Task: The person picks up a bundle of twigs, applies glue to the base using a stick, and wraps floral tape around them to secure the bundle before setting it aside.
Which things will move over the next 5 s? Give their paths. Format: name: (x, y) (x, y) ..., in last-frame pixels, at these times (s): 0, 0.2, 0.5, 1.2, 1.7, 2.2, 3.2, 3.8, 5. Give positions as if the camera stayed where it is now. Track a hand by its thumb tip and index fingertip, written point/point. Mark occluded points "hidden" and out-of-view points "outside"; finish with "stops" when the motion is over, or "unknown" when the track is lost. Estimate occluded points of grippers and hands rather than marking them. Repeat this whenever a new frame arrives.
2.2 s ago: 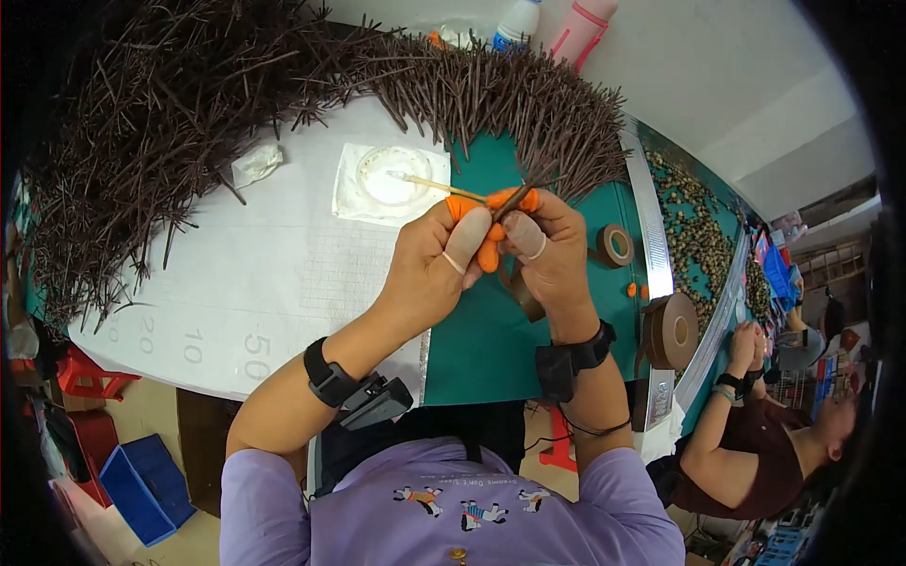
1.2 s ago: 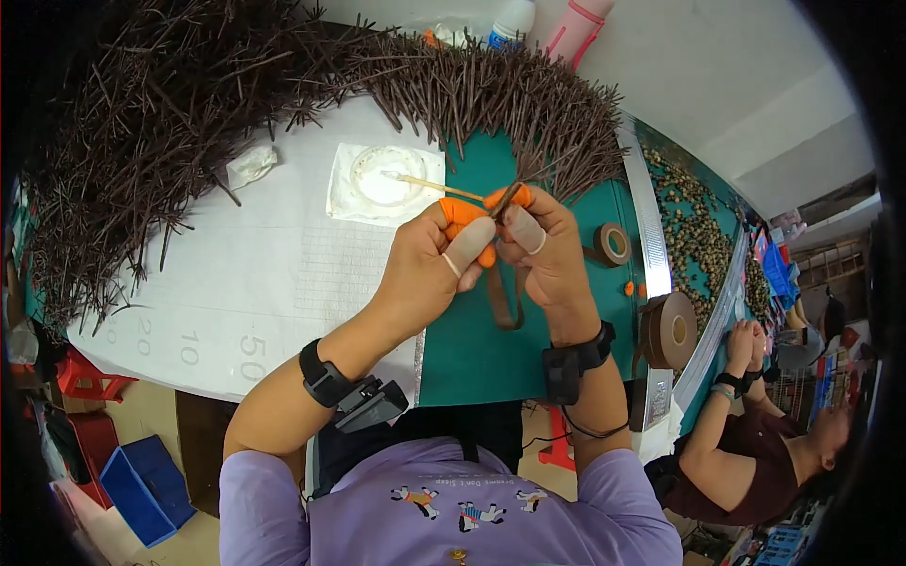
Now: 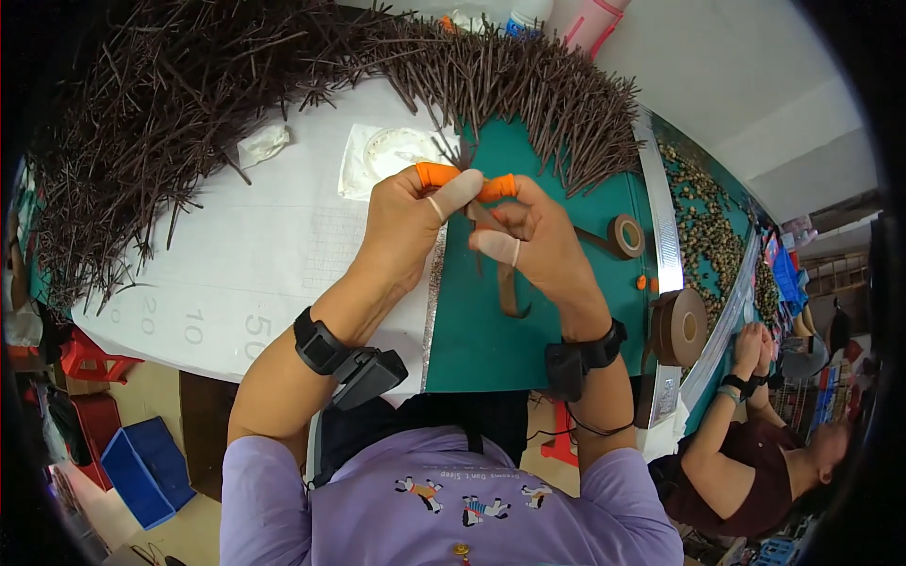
brown branched twig bundle: (471, 202) (466, 209) (461, 213) (490, 195) (473, 206) (470, 225) (476, 208) (477, 201) (497, 186)
brown floral tape strip: (507, 286) (507, 278) (501, 279) (503, 279) (504, 280) (502, 283) (500, 282) (502, 276) (488, 262)
left hand: (474, 176)/(469, 181) (480, 186)/(471, 192) (477, 190)/(467, 195) (456, 160)/(478, 172) (475, 173)/(468, 191) (483, 192)/(468, 202) (489, 182)/(473, 197) (479, 182)/(478, 205) (481, 203)/(486, 186)
right hand: (482, 231)/(487, 205) (491, 224)/(494, 211) (490, 216)/(491, 216) (500, 201)/(491, 202) (496, 215)/(490, 217) (492, 226)/(495, 229) (492, 212)/(482, 213) (496, 210)/(485, 218) (507, 191)/(491, 203)

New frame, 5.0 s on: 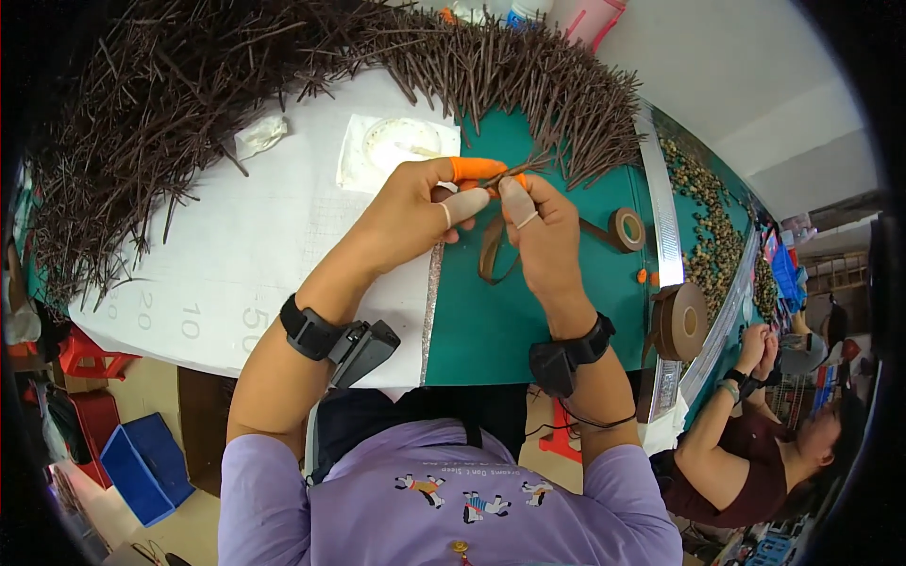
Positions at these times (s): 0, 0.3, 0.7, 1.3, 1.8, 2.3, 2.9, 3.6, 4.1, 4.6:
brown branched twig bundle: (498, 178) (506, 172) (493, 151) (519, 163) (531, 175) (509, 155) (541, 171) (529, 160) (540, 168) (534, 168)
brown floral tape strip: (490, 255) (494, 244) (501, 224) (518, 253) (511, 250) (517, 226) (525, 242) (520, 230) (527, 233) (527, 238)
left hand: (482, 195)/(487, 179) (478, 194)/(475, 182) (475, 177)/(465, 175) (493, 181)/(496, 206) (504, 196)/(491, 188) (491, 193)/(485, 195) (494, 193)/(498, 244) (497, 206)/(482, 207) (500, 192)/(507, 238) (502, 213)/(484, 206)
right hand: (509, 184)/(492, 195) (512, 183)/(496, 191) (526, 180)/(514, 187) (523, 184)/(517, 184) (535, 181)/(524, 176) (532, 184)/(522, 186) (527, 191)/(516, 185) (535, 178)/(520, 177) (547, 182)/(528, 181) (532, 186)/(517, 181)

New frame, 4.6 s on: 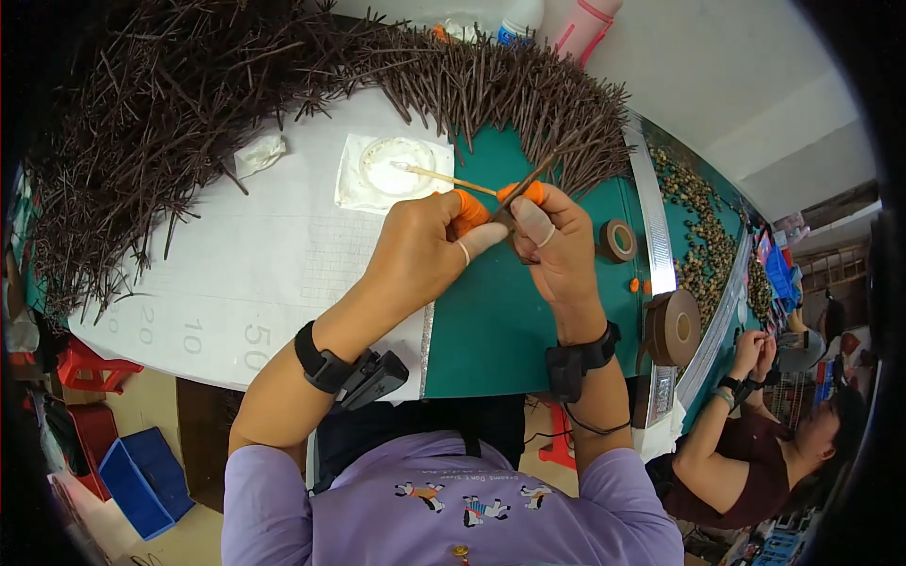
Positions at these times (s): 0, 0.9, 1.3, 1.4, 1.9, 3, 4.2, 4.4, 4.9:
brown branched twig bundle: (525, 184) (530, 179) (520, 177) (510, 164) (522, 174) (447, 192) (448, 191) (453, 190) (461, 185)
brown floral tape strip: (520, 252) (524, 276) (518, 275) (521, 277) (527, 275) (470, 237) (469, 236) (473, 239) (479, 240)
left hand: (495, 229)/(478, 222) (498, 218)/(509, 250) (500, 235)/(480, 238) (492, 225)/(473, 230) (501, 213)/(503, 230) (460, 200)/(440, 210) (468, 202)/(448, 220) (473, 205)/(462, 215) (472, 202)/(456, 214)
right hand: (523, 202)/(509, 197) (526, 207)/(515, 204) (518, 206)/(512, 204) (517, 205)/(512, 204) (526, 202)/(519, 202) (479, 238)/(477, 239) (477, 241)/(480, 244) (477, 243)/(476, 246) (478, 228)/(472, 234)

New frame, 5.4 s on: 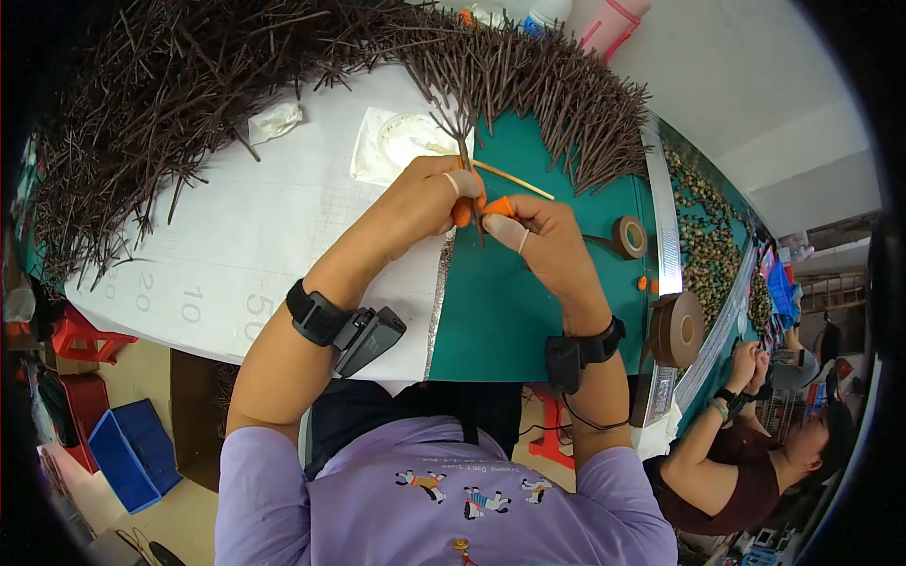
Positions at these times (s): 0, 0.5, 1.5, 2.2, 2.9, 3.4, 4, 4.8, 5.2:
brown branched twig bundle: (467, 167) (469, 162) (468, 160) (484, 157) (485, 155) (490, 145) (550, 183) (487, 144) (559, 234)
brown floral tape strip: (486, 222) (494, 223) (487, 221) (491, 217) (490, 216) (492, 206) (525, 232) (534, 247) (514, 287)
left hand: (478, 183)/(477, 200) (489, 188)/(472, 201) (486, 192)/(469, 209) (489, 182)/(473, 196) (493, 190)/(483, 200) (490, 189)/(485, 182) (507, 205)/(512, 187) (502, 173)/(505, 180) (552, 276)/(542, 283)
right hand: (490, 221)/(485, 222) (499, 213)/(491, 216) (497, 223)/(493, 220) (494, 214)/(487, 216) (493, 220)/(489, 225) (501, 209)/(496, 211) (514, 202)/(506, 212) (487, 299)/(517, 255) (497, 362)/(513, 342)

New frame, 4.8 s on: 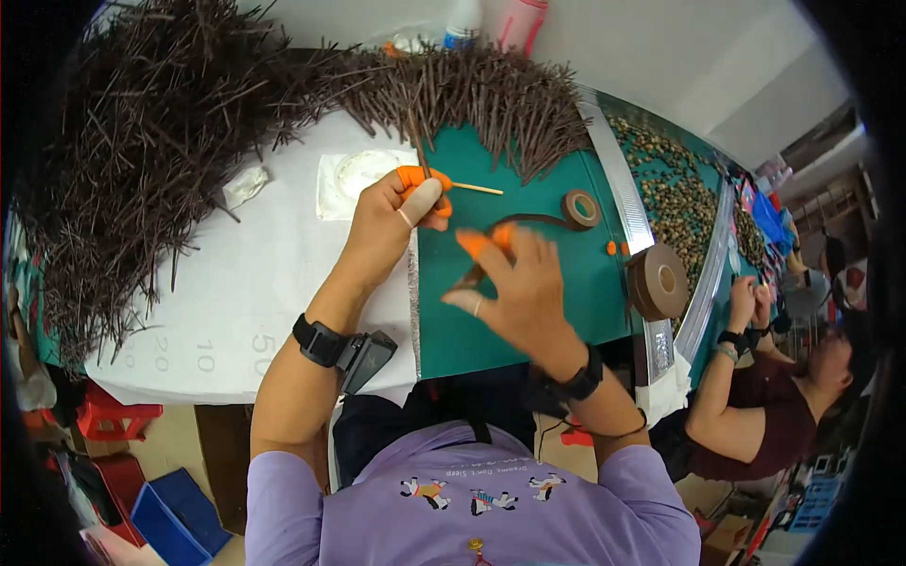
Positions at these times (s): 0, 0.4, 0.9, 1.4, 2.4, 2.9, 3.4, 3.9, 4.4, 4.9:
brown branched twig bundle: (422, 158) (514, 221) (480, 210) (384, 171) (302, 158) (305, 160) stops
brown floral tape strip: (490, 238) (482, 277) stops
wooden glue stick: (456, 184) (456, 184) (456, 184) (444, 181) (424, 178) (437, 157) (428, 171) (432, 166) stops
left hand: (440, 180)/(447, 186) (516, 261)/(510, 270) (496, 241)/(498, 244) (422, 184)/(435, 182) (338, 149)/(355, 141) (338, 151)/(353, 145) (348, 154)/(363, 147) (350, 155)/(364, 150) (342, 153)/(358, 150) (341, 151)/(357, 148)
right hand: (456, 294)/(471, 247) (485, 351)/(493, 329) (531, 296)/(538, 275) (444, 207)/(456, 181) (460, 190)/(455, 174) (479, 171)/(472, 156) stops

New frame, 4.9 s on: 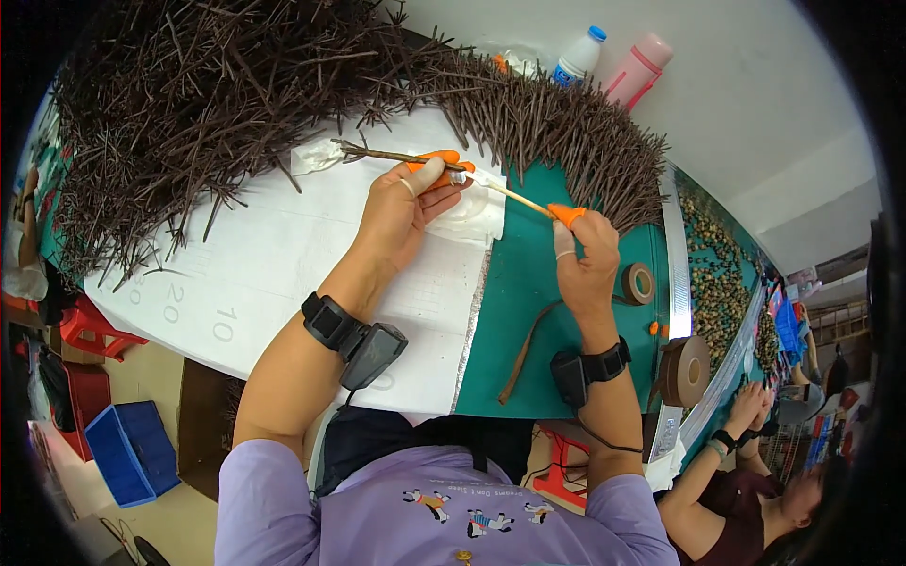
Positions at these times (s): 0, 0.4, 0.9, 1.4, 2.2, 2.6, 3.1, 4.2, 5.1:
brown branched twig bundle: (396, 157) (398, 157) (394, 156) (431, 181) (431, 183) (434, 184) (446, 199) (464, 209) (458, 216)
wooden glue stick: (520, 198) (513, 207) (535, 193) (506, 227) (516, 224) (516, 225) hidden (496, 217) (496, 217)
left hand: (435, 158)/(451, 159) (438, 162)/(453, 161) (433, 160)/(450, 158) (467, 185)/(485, 191) (469, 189)/(488, 191) (473, 191)/(489, 196) (485, 211)/(504, 211) (507, 234)/(506, 236) (498, 232)/(499, 245)
right hand: (564, 228)/(561, 212) (562, 230)/(555, 214) (564, 229)/(562, 212) (529, 235)/(528, 222) (534, 239)/(536, 224) (540, 231)/(545, 217) (523, 245)/(534, 232) (528, 247)/(545, 226) (519, 259)/(541, 208)

